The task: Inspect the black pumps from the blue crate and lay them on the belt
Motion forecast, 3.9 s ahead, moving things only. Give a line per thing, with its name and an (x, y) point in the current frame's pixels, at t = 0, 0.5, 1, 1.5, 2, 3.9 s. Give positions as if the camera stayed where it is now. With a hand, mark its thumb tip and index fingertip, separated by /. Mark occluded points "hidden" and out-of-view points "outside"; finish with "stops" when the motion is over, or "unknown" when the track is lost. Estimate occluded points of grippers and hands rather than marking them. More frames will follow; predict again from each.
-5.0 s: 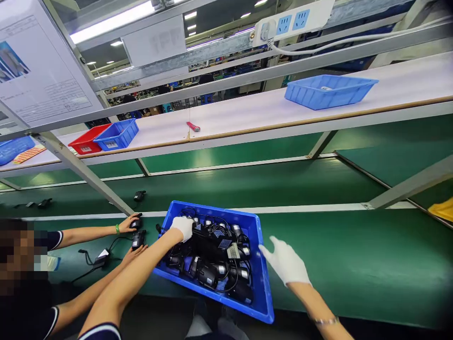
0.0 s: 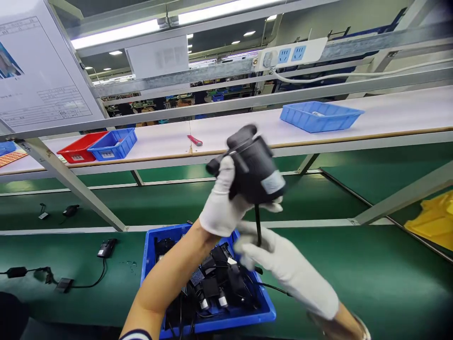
black pump with cable: (251, 168) (232, 237) (230, 241) (236, 246) (253, 263) (259, 248)
left hand: (215, 163)/(260, 170) (214, 224)/(241, 235) (212, 221)/(247, 229) (230, 240)/(244, 233) (275, 313)/(242, 236) (224, 242)/(226, 228)
right hand: (241, 238)/(242, 225) (259, 272)/(260, 280) (247, 287)/(249, 300) (252, 267)/(249, 262) (242, 264)/(239, 238) (248, 249)/(238, 237)

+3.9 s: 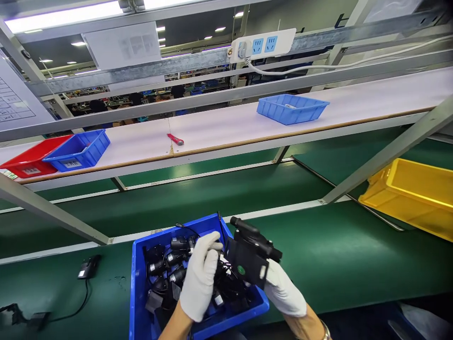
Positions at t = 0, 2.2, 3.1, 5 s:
black pump with cable: (251, 253) (197, 167) (113, 221) (113, 221)
black pump with cable: hidden hidden (181, 245) (214, 258)
left hand: (215, 252)/(215, 234) (170, 198)/(168, 197) (162, 245)/(164, 242) (192, 239)/(230, 243)
right hand: (240, 255)/(229, 241) (206, 193)/(208, 192) (182, 247)/(185, 247) (226, 302)/(232, 309)

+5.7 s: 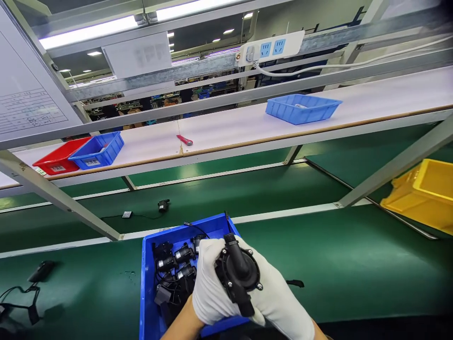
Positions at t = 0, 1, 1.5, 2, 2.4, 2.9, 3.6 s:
black pump with cable: (239, 269) (239, 269) (235, 270) (240, 273) (242, 271) (260, 263) (217, 244)
left hand: (261, 307)/(234, 249) (268, 334)/(229, 243) (198, 233)/(218, 246) (185, 232)/(203, 238) (189, 233)/(206, 240) (201, 233)/(213, 240) (220, 237)/(234, 238)
right hand: (228, 273)/(227, 240) (231, 277)/(228, 245) (234, 275)/(223, 247) (234, 282)/(227, 250) (236, 278)/(229, 248) (266, 266)/(239, 258) (281, 246)/(262, 250)

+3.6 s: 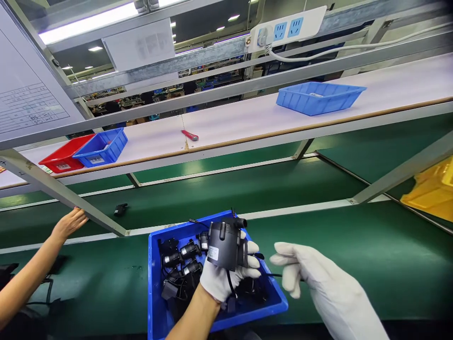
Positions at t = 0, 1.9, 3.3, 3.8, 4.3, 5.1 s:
black pump with cable: (226, 244) (277, 164) (179, 205) stops
black pump with cable: hidden hidden (171, 248) (173, 245) (177, 241) (221, 237)
left hand: (229, 236)/(243, 238) (203, 196)/(213, 192) (164, 259)/(168, 256) (154, 260)/(158, 257) unknown
right hand: (298, 248)/(275, 250) (288, 182)/(287, 186) (181, 255)/(181, 247) unknown

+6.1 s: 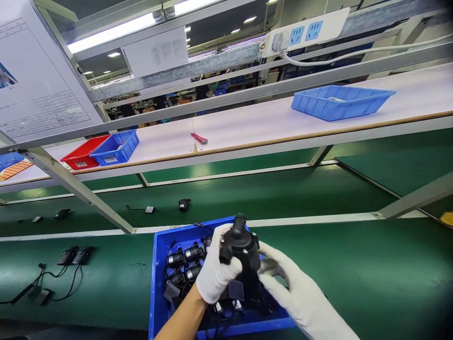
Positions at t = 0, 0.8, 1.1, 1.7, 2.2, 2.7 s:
black pump with cable: (241, 249) (244, 260) (245, 261) (255, 265) (270, 268) (281, 263)
left hand: (247, 261)/(241, 233) (233, 245)/(235, 230) (222, 230)/(234, 235) (200, 222)/(211, 231) (209, 231)/(217, 241) (210, 233)/(221, 242)
right hand: (254, 269)/(248, 247) (256, 271)/(245, 250) (250, 271)/(244, 251) (254, 276)/(240, 245) (261, 273)/(253, 244) (281, 269)/(257, 259)

